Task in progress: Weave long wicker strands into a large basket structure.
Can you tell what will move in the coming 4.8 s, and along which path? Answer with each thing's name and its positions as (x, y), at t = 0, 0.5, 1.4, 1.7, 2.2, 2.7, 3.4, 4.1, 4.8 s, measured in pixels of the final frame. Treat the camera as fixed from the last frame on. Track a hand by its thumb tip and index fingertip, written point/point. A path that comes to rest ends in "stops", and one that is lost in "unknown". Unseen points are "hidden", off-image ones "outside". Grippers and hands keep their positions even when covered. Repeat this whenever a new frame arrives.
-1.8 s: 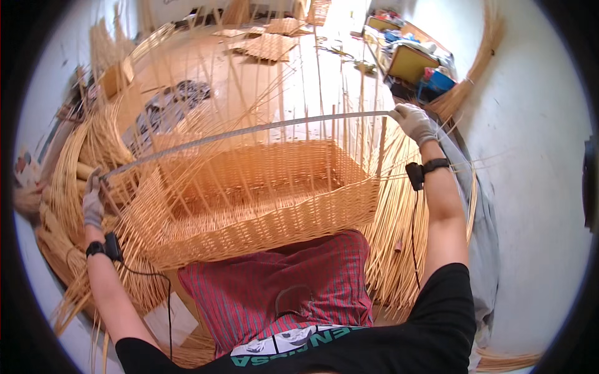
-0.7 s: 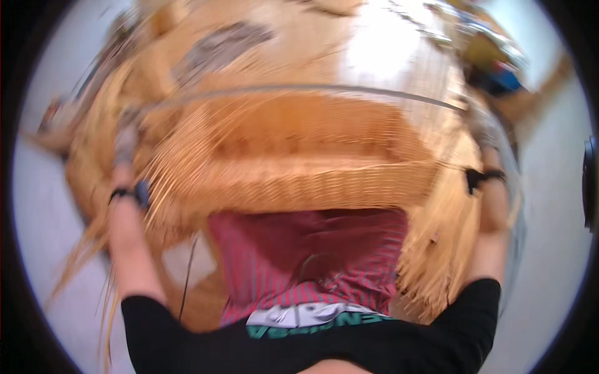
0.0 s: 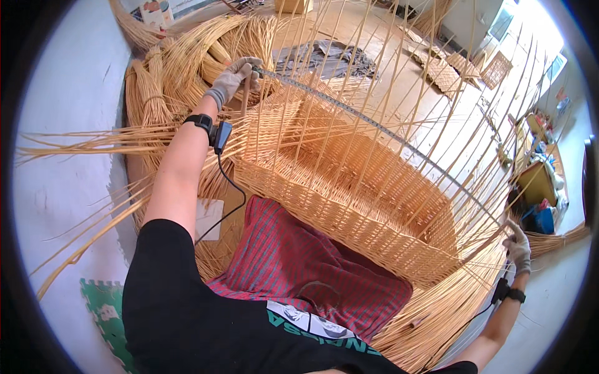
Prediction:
large rectangular wicker basket: (348, 182) (368, 200) (341, 186) (337, 185) (325, 179) (325, 179) (328, 176) (335, 185) (344, 188)
measuring tape: (388, 133) (419, 151) hidden hidden hidden hidden hidden hidden hidden
long wicker strand: hidden hidden hidden hidden (181, 252) (345, 190) (301, 205) (319, 73) (323, 125)
bunch of long wicker strands: hidden hidden (160, 251) (160, 251) (124, 186) (122, 189) (147, 216) stops
left hand: (249, 66)/(257, 65) (242, 56)/(250, 56) (226, 178)/(227, 172) (212, 169)/(212, 160) (205, 154)/(217, 138) (186, 160)/(193, 147) (267, 173)/(256, 151) (257, 171)/(253, 160) (297, 173)/(295, 175)
right hand: (504, 243)/(507, 223) (505, 226)/(507, 228) (410, 278)/(417, 269) (252, 226)/(249, 211) (198, 253)/(204, 245) (332, 183)/(328, 179) (292, 180)/(291, 175) (301, 89)/(315, 78) (323, 127)/(334, 110)

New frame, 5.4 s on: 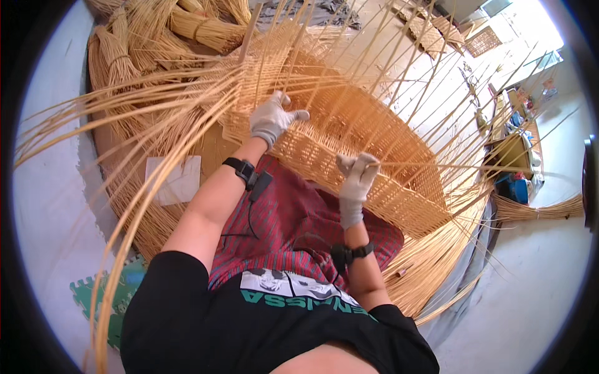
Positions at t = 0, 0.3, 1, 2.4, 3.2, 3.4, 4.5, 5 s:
large rectangular wicker basket: (337, 140) (340, 140) (338, 139) (339, 145) (348, 149) (342, 151) (336, 142) (338, 145)
long wicker strand: (402, 165) (381, 169) (360, 115) (411, 143) (433, 213) (422, 202) (427, 209) (454, 172)
left hand: (302, 116)/(283, 98) (325, 140)/(315, 135) (328, 134)/(318, 140) (376, 160)/(365, 159) (395, 176)/(384, 178) (390, 176)/(381, 178) (407, 188)/(408, 181) (423, 187)/(415, 181)
right hand: (362, 155)/(362, 150) (352, 157)/(352, 151) (374, 96)/(397, 78) (428, 148)/(441, 135) (439, 204)/(432, 197) (412, 187)/(404, 185) (409, 204)/(418, 198) (451, 183)/(465, 174)

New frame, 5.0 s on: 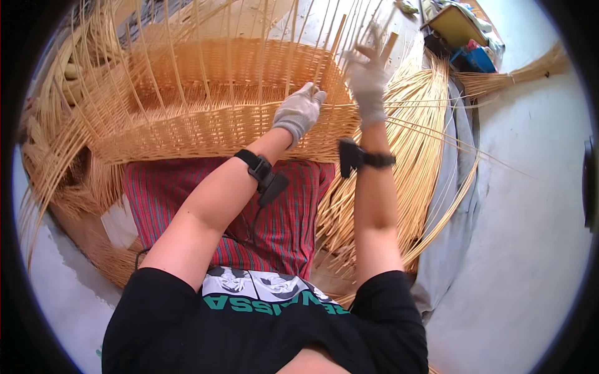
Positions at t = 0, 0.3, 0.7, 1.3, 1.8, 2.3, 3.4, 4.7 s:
large rectangular wicker basket: (220, 103) (220, 104) (239, 97) (270, 96) (275, 95) (276, 93) (275, 97) (255, 87)
long wicker strand: (360, 56) (390, 115) hidden hidden hidden hidden hidden hidden
long wicker strand: hidden hidden hidden (221, 66) (245, 64) (225, 61) (211, 73) (244, 89)
left hand: (328, 93)/(319, 92) (333, 109)/(328, 87) (179, 153)/(179, 145) (168, 145)/(157, 136) (169, 142)/(160, 134) (171, 138)/(164, 132) (174, 134)/(171, 134) (201, 108)/(198, 106)
right hand: (362, 70)/(375, 52) (360, 105)/(361, 107) (389, 94)/(393, 95) (181, 73)/(223, 72) (191, 82)/(239, 71) (191, 84)/(215, 51) (224, 50)/(215, 38) (244, 73)/(246, 59)

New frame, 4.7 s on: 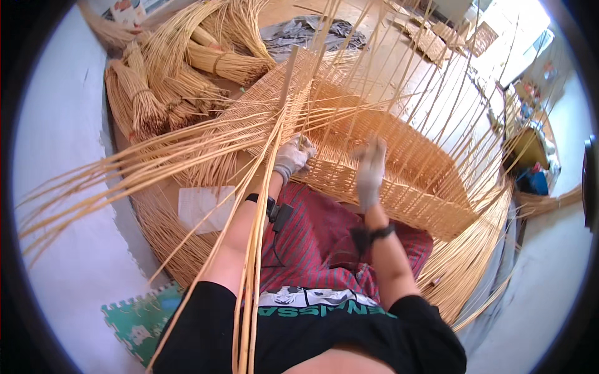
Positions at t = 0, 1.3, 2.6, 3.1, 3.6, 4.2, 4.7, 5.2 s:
large rectangular wicker basket: (363, 151) (360, 160) (360, 170) (355, 165) (358, 165) (360, 162) (360, 162) (354, 161)
long wicker strand: (356, 150) (392, 173) (423, 156) (447, 149) (475, 161) (488, 216) (489, 237) (485, 242)
left hand: (313, 147)/(310, 144) (330, 155)/(324, 150) (373, 187)/(396, 176) (399, 198)/(419, 185) (422, 207)/(441, 193) (445, 209)/(458, 203) (458, 222)/(469, 201) (467, 182)/(471, 178)
right hand: (364, 137)/(368, 125) (396, 156)/(409, 145) (417, 169)/(422, 156) (437, 162)/(455, 143) (465, 181)/(470, 171) (498, 203)/(508, 199) (482, 224)/(492, 210) (457, 205)/(462, 207)

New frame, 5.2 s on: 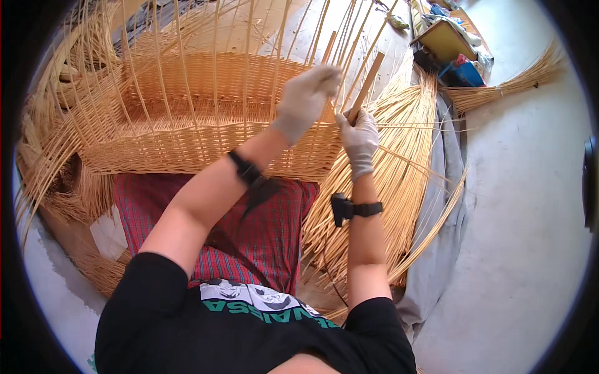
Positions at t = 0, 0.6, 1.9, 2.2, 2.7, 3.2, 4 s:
large rectangular wicker basket: (211, 117) (234, 111) (239, 100) (246, 103) (246, 103) (239, 101) (235, 104)
long wicker strand: hidden hidden (151, 277) (150, 277) (240, 105) (298, 82) (255, 98)
bunch of long wicker strands: (39, 178) (39, 178) (39, 178) (144, 270) (46, 225) (132, 258) (132, 258)
left hand: (330, 85)/(335, 79) (150, 158)/(150, 157) (153, 171)/(150, 153) (160, 152)/(152, 121) (93, 156)/(98, 138) (178, 134)/(152, 126) (178, 129)/(149, 119)
right hand: (338, 120)/(347, 120) (380, 106)/(392, 105) (154, 216)/(139, 202) (150, 244)/(143, 233) (251, 97)/(234, 116) (234, 106)/(234, 105) (226, 111)/(225, 111)

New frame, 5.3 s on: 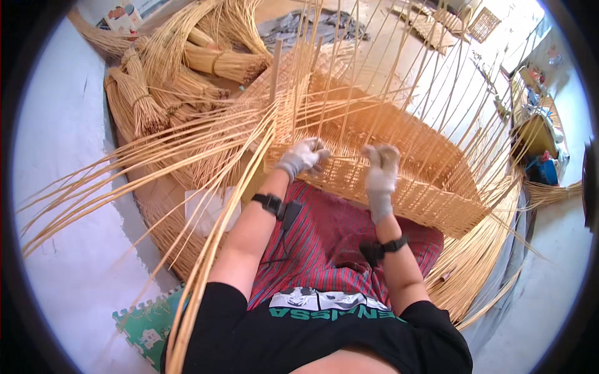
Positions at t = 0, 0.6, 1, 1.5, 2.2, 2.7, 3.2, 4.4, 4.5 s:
large rectangular wicker basket: (374, 154) (370, 152) (362, 147) (361, 150) (355, 154) (357, 158) (358, 155) (374, 161) (365, 159)
long wicker strand: (370, 157) (419, 178) (413, 172) (384, 169) (403, 116) (422, 199) (441, 195) (456, 204) (460, 207)
left hand: (328, 151)/(326, 151) (330, 135)/(314, 120) (350, 147)/(339, 139) (347, 149)/(336, 151) (362, 168)/(367, 132) (366, 163)/(358, 154) (368, 161)/(358, 150) (394, 169)/(402, 158) (412, 174)/(412, 168)
right hand: (373, 143)/(380, 138) (389, 171)/(390, 168) (396, 159)/(400, 155) (373, 174)/(375, 165) (393, 128)/(396, 98) (390, 188)/(394, 182) (433, 187)/(433, 181) (399, 163)/(400, 158) (420, 184)/(429, 174)

